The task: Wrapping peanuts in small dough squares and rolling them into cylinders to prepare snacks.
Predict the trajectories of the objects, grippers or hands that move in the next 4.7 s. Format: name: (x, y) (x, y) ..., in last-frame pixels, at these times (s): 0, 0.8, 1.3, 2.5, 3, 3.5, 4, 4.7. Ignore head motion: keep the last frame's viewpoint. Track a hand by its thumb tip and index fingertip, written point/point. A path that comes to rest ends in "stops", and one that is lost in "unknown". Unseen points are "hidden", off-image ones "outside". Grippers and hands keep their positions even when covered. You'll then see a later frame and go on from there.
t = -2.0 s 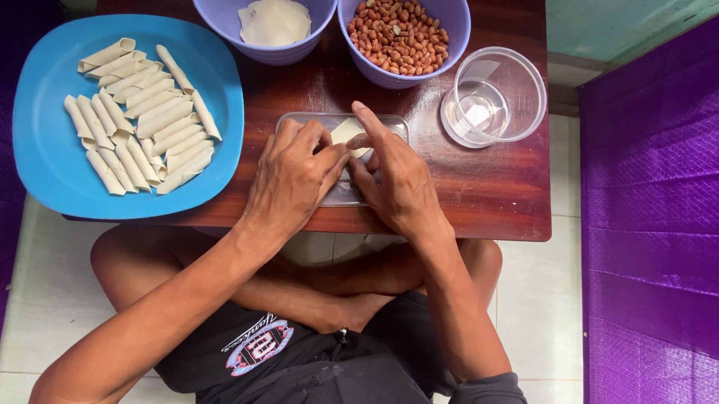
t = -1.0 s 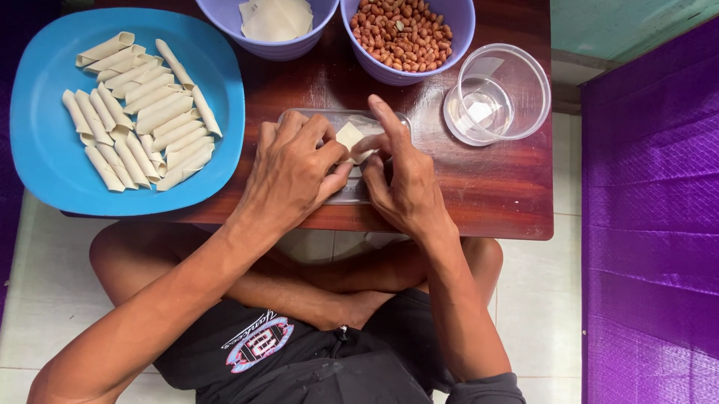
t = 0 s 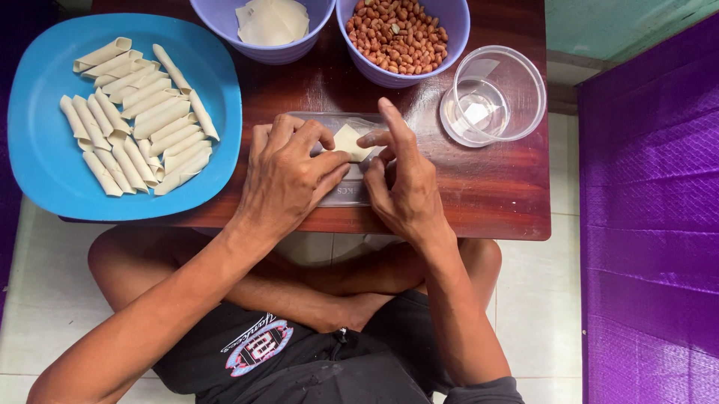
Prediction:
left hand: (349, 163)/(341, 163) (350, 156)/(344, 157) (352, 159)/(344, 157) (346, 160)/(342, 159) (344, 161)/(340, 160) (346, 155)/(340, 154) (342, 149)/(338, 148) (340, 157)/(335, 152)
right hand: (377, 159)/(386, 100) (384, 154)/(395, 98) (383, 154)/(392, 99) (357, 163)/(368, 108) (354, 163)/(362, 90) (356, 157)/(360, 100) (352, 153)/(361, 94) (351, 155)/(360, 91)

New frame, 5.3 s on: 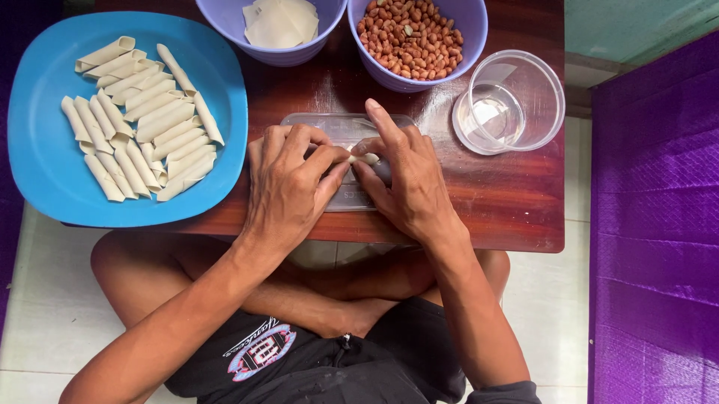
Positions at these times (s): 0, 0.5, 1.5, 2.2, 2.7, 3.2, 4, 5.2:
dough square rolled into a cylinder: (355, 158) (355, 152) (430, 142) (464, 132) (462, 134) (439, 142) (405, 177) (406, 177)
left hand: (346, 161)/(343, 159) (353, 182)/(354, 182) (434, 138)/(430, 159) (467, 127)/(461, 143) (465, 129)/(459, 144) (439, 139)/(435, 155) (404, 169)/(404, 194) (407, 167)/(405, 195)
right hand: (359, 163)/(371, 103) (360, 155)/(386, 99) (489, 152)/(536, 124) (465, 130)/(495, 131) (467, 134)/(494, 133) (500, 162)/(528, 138) (435, 204)/(421, 176) (443, 204)/(422, 177)

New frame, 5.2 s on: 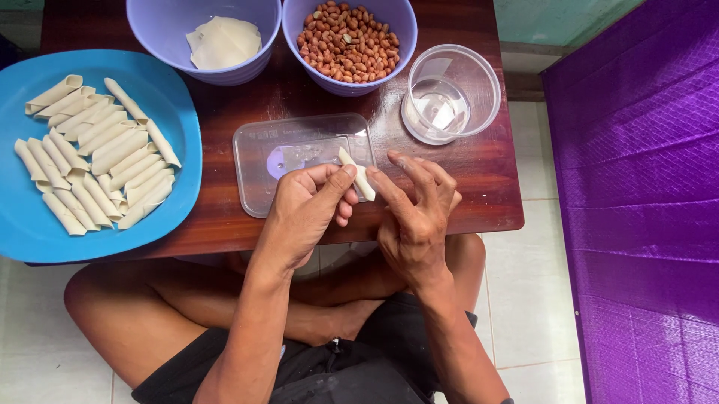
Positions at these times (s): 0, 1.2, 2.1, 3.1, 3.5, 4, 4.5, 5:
dough square rolled into a cylinder: (357, 175) (359, 177) (355, 175) (355, 175) (352, 172) (338, 168) (295, 171) (212, 171)
left hand: (355, 165)/(359, 192) (357, 166)/(361, 193) (352, 166)/(357, 190) (352, 165)/(356, 192) (348, 161)/(353, 188) (333, 160)/(339, 182) (277, 164)/(288, 177) (195, 185)/(201, 190)
right hand: (394, 195)/(369, 172) (403, 201)/(377, 161) (405, 209)/(376, 171) (404, 208)/(409, 159) (400, 212)/(406, 170) (371, 199)/(411, 132) (314, 199)/(358, 129) (193, 201)/(224, 107)

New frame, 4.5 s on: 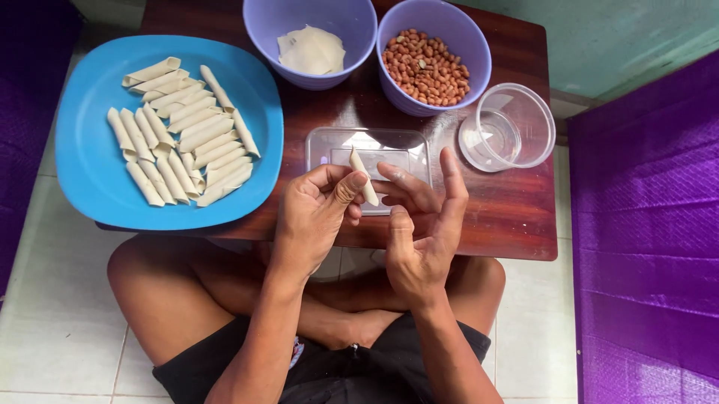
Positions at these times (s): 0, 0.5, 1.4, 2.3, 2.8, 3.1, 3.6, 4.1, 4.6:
dough square rolled into a cylinder: (364, 177) (299, 166) (213, 74) (224, 84) stops
flat pale dough square: hidden hidden hidden hidden hidden hidden hidden (313, 76) (361, 112)
left hand: (364, 169)/(365, 182) (294, 177)/(289, 183) (179, 97)/(171, 62) (234, 117)/(243, 100) (324, 161)/(332, 156) (341, 165)/(349, 156) (305, 46)/(326, 36) (308, 68)/(309, 59) (364, 77)/(368, 85)
right hand: (396, 206)/(453, 149) (294, 192)/(344, 113) (208, 84)/(194, 10) (353, 137)/(363, 138) (405, 156)/(391, 172) (397, 165)/(409, 206) (365, 69)/(371, 11) (355, 72)/(361, 7) (407, 102)/(428, 58)

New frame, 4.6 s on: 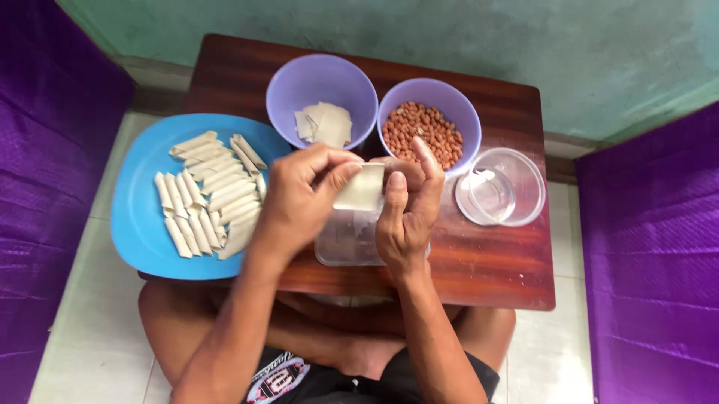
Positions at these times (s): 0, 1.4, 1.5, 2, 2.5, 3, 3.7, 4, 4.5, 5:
flat pale dough square: (361, 186) (367, 236) (367, 231) (373, 217) (365, 237) (370, 237) (372, 229) (372, 227) (370, 233) (375, 227)
left hand: (362, 161)/(366, 165) (356, 201)/(375, 187) (355, 200)/(372, 185) (369, 203)/(371, 170) (366, 211)/(370, 185) (360, 203)/(368, 182) (374, 212)/(384, 193) (377, 221)/(375, 188) (378, 219)/(382, 210) (370, 207)/(373, 199)
right hand: (401, 177)/(417, 141) (395, 209)/(411, 185) (392, 206)/(407, 184) (402, 202)/(411, 177) (376, 210)/(387, 182) (390, 209)/(394, 179) (393, 214)/(404, 186) (396, 214)/(427, 186) (390, 215)/(416, 189) (391, 213)/(415, 188)

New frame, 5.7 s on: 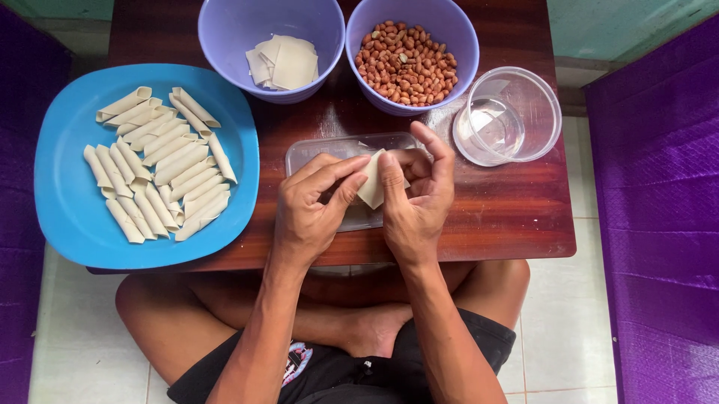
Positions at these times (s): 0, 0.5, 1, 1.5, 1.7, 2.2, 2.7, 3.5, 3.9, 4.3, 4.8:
flat pale dough square: (372, 180) (392, 161) (366, 170) (365, 179) (365, 187) (354, 173) (345, 171) (352, 165) (350, 163) (361, 156) (351, 169)
left hand: (366, 172)/(372, 156) (364, 173)/(367, 161) (354, 167)/(345, 128) (359, 172)/(355, 144) (365, 172)/(372, 150) (329, 156)/(327, 128) (336, 160)/(335, 127) (340, 160)/(352, 158) (335, 159)/(351, 165) (367, 182)/(341, 119) (352, 167)/(354, 165)
right hand: (389, 158)/(419, 126) (414, 150)/(437, 124) (383, 177)/(408, 140) (374, 164)/(406, 127) (375, 161)/(410, 124) (377, 161)/(402, 129) (360, 169)/(388, 128) (373, 171)/(402, 129) (380, 169)/(410, 128) (379, 164)/(417, 123) (367, 171)/(398, 127)

